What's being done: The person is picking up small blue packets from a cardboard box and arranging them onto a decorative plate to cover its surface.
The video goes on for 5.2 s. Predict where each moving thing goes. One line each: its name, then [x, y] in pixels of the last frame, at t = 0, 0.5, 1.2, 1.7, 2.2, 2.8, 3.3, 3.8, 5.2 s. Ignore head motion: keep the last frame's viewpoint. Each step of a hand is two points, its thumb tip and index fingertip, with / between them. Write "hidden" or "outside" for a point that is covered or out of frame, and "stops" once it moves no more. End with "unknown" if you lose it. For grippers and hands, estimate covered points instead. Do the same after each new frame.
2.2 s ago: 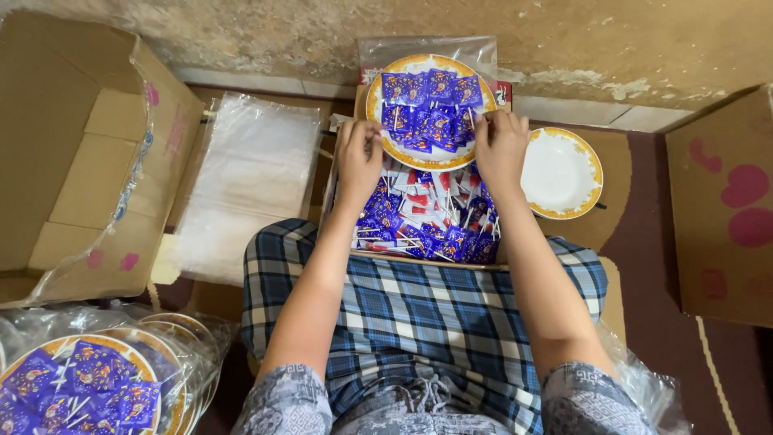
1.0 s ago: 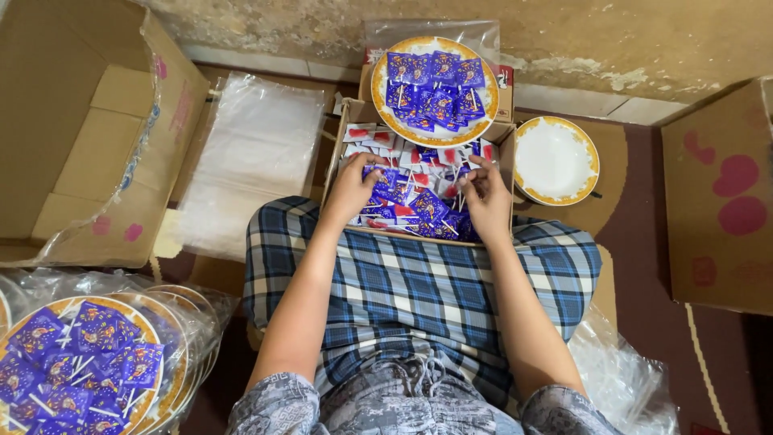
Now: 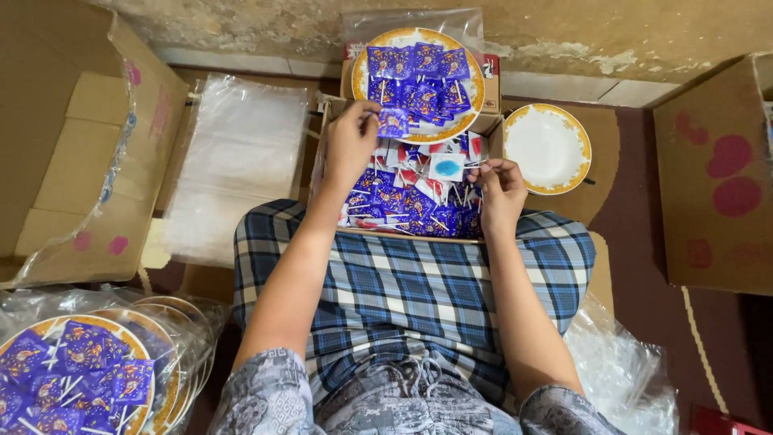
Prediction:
packet with light-blue lollipop: [447, 167] [451, 163] [457, 150] [452, 154] stops
blue lollipop packet: hidden hidden hidden [383, 183] [377, 144] [406, 119] [416, 118] stops
blue lollipop packet: hidden hidden hidden hidden [474, 137] [440, 120] [445, 116] stops
left hand: [374, 116]/[380, 110] [398, 131]/[405, 125] [359, 173]/[368, 167] [380, 197]/[379, 192] [368, 141]/[366, 121] [402, 131]/[404, 112] [406, 129]/[404, 110] [384, 147]/[381, 133] [351, 168]/[341, 168]
right hand: [485, 166]/[488, 163] [483, 166]/[484, 165] [441, 184]/[454, 155] [430, 190]/[433, 180] [483, 127]/[485, 121] [441, 135]/[440, 125] [433, 139]/[434, 126] [446, 161]/[444, 151] [455, 181]/[468, 162]

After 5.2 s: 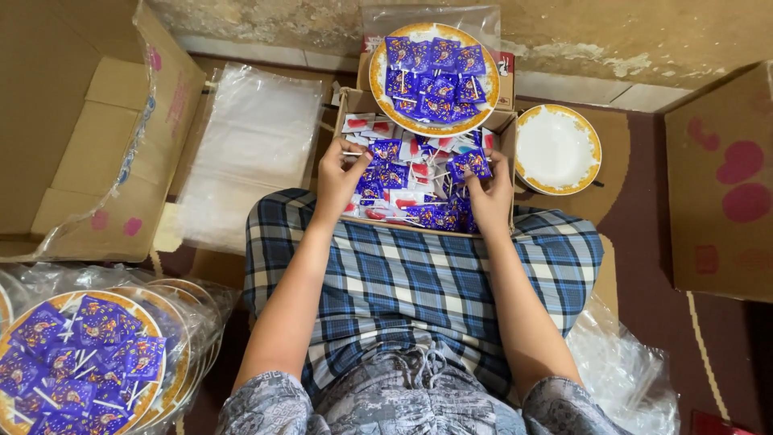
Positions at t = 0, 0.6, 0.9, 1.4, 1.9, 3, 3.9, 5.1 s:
blue lollipop packet: [384, 151] [414, 105] [419, 109] [419, 118] [404, 102] [402, 91] stops
blue lollipop packet: [470, 166] [466, 167] [469, 166] [469, 166] [468, 167] [460, 128] [426, 107] [426, 107]
left hand: [369, 156]/[359, 154] [397, 92]/[387, 58] [392, 90]/[422, 66] [431, 133]/[427, 113] [407, 113]/[406, 99] [390, 91]/[391, 72] [393, 186]/[389, 160] [372, 147]/[374, 134]
right hand: [470, 172]/[484, 155] [475, 169]/[478, 166] [477, 165]/[481, 160] [478, 166]/[483, 159] [477, 168]/[482, 160] [472, 135]/[469, 130] [440, 146]/[441, 141] [452, 168]/[453, 166]

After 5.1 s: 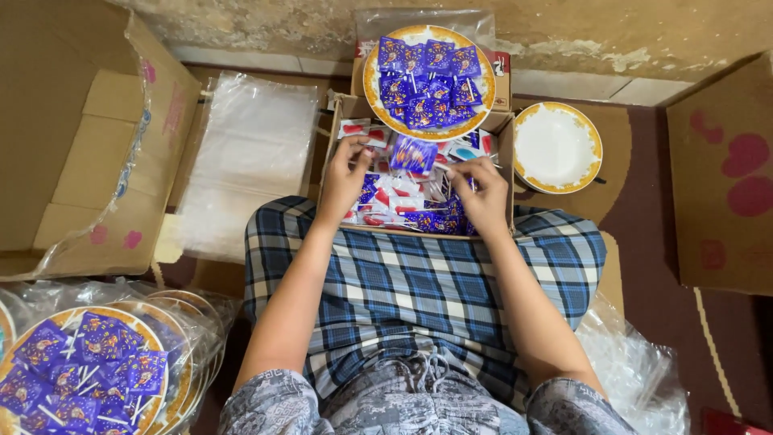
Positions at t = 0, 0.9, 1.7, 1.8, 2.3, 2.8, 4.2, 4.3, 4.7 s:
blue lollipop packet: [413, 155] [443, 92] [434, 93] [435, 93] [431, 90] [421, 79] [415, 83] [415, 83] [423, 94]
left hand: [367, 154]/[368, 141] [378, 173]/[376, 159] [382, 166]/[385, 149] [394, 162]/[401, 142] [424, 137]/[421, 124] [422, 137]/[419, 122] [418, 134]/[418, 112] [417, 135]/[418, 112] [408, 137]/[413, 112]
right hand: [448, 173]/[449, 171] [436, 90]/[441, 95] [424, 103]/[423, 92] [425, 103]/[424, 92] [433, 94]/[424, 79] [421, 79]/[417, 80] [429, 85]/[405, 69] [429, 85]/[406, 71] [448, 99]/[425, 85]

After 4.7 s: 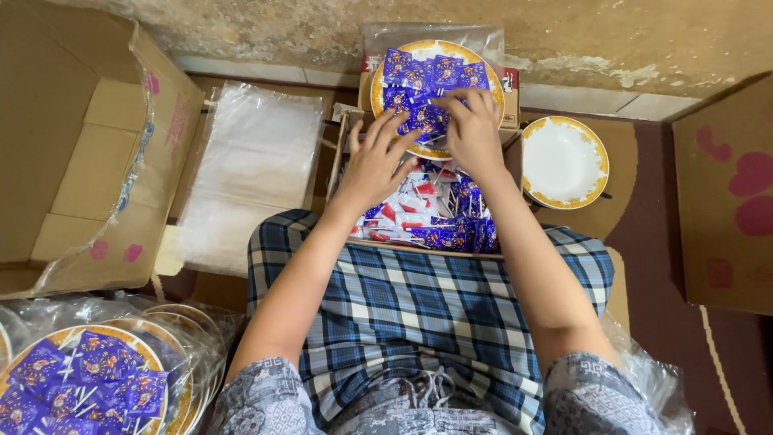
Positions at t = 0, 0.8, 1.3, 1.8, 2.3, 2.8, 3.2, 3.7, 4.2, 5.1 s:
blue lollipop packet: [431, 114] [447, 116] [447, 116] [447, 116] [447, 116] hidden hidden hidden hidden hidden
blue packet with red lollipop: hidden [385, 201] [375, 187] [374, 185] [374, 175] [424, 135] [421, 143] [427, 139] [436, 140] [435, 141]
blue packet with red lollipop: hidden hidden [432, 214] [421, 218] [430, 212] [464, 186] [473, 185] [471, 181] [465, 179] [462, 130]
left hand: [415, 157]/[420, 132] [394, 214]/[397, 196] [380, 188]/[377, 163] [374, 182]/[365, 171] [361, 175]/[360, 175] [431, 151]/[439, 146] [422, 157]/[436, 149] [426, 157]/[446, 144] [426, 163]/[437, 146] [384, 169]/[384, 155]
right hand: [456, 118]/[432, 104] [444, 234]/[446, 217] [464, 204]/[468, 192] [435, 228]/[424, 206] [431, 223]/[430, 210] [464, 200]/[470, 195] [467, 198]/[476, 187] [467, 195]/[476, 185] [475, 186]/[480, 181] [478, 139]/[456, 124]

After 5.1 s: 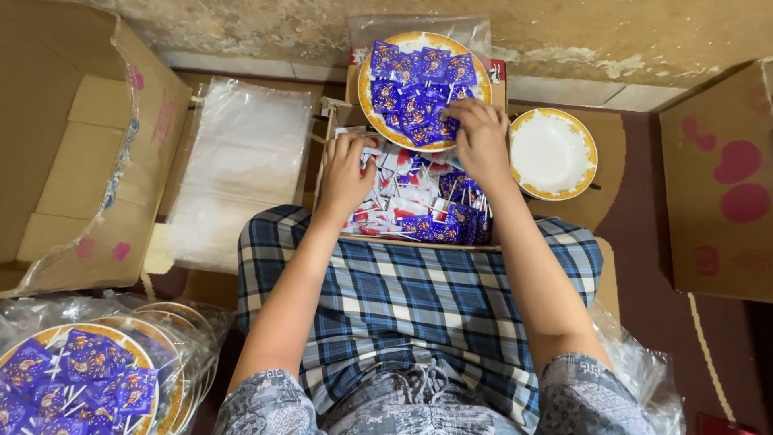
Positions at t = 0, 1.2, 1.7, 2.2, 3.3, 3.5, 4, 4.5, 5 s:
blue packet with red lollipop: hidden hidden [374, 192] [392, 188] [373, 167] [371, 170] [384, 180] [393, 173] [398, 168]
blue lollipop packet: hidden hidden hidden hidden [448, 193] [454, 191] [436, 213] [451, 194] [470, 162]
left hand: [373, 163]/[372, 148] [382, 196]/[387, 179] [373, 173]/[366, 169] [374, 196]/[381, 177] [368, 175]/[361, 172] [365, 172]/[355, 161] [381, 194]/[380, 185] [383, 187]/[381, 180] [380, 174]/[382, 175]
right hand: [465, 131]/[443, 116] [436, 211]/[438, 185] [436, 212]/[434, 205] [433, 225]/[433, 222] [450, 195]/[454, 190] [471, 187]/[471, 184] [431, 226]/[428, 197] [444, 200]/[447, 187] [467, 184]/[465, 187]

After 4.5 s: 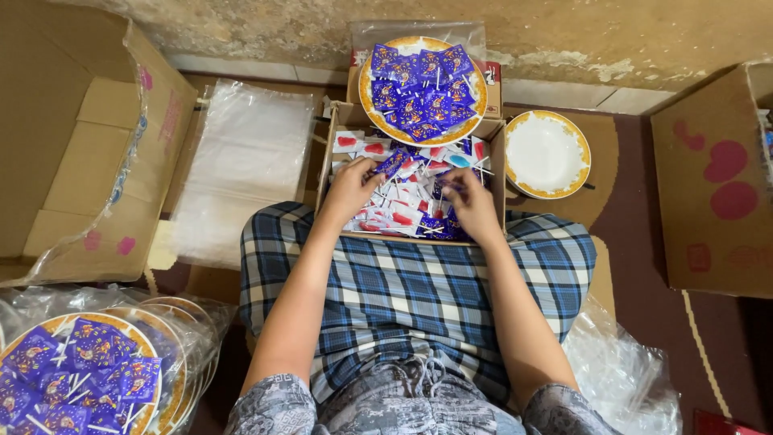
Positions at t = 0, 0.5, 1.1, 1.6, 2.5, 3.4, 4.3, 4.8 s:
blue packet with red lollipop: [393, 164] [397, 158] [387, 104] [403, 100] [411, 87] [406, 110] hidden hidden
blue lollipop packet: [448, 184] [465, 153] [455, 98] [452, 92] [443, 77] [440, 78] hidden hidden
left hand: [383, 178]/[381, 172] [380, 165]/[382, 166] [375, 114]/[367, 93] [384, 112]/[387, 103] [427, 103]/[419, 86] [371, 117]/[363, 101] [378, 97]/[372, 80] [382, 105]/[384, 74]
right hand: [441, 190]/[444, 178] [463, 175]/[461, 178] [476, 126]/[471, 121] [472, 86]/[466, 81] [460, 97]/[462, 87] [479, 141]/[484, 128] [459, 128]/[481, 112] [466, 116]/[495, 104]

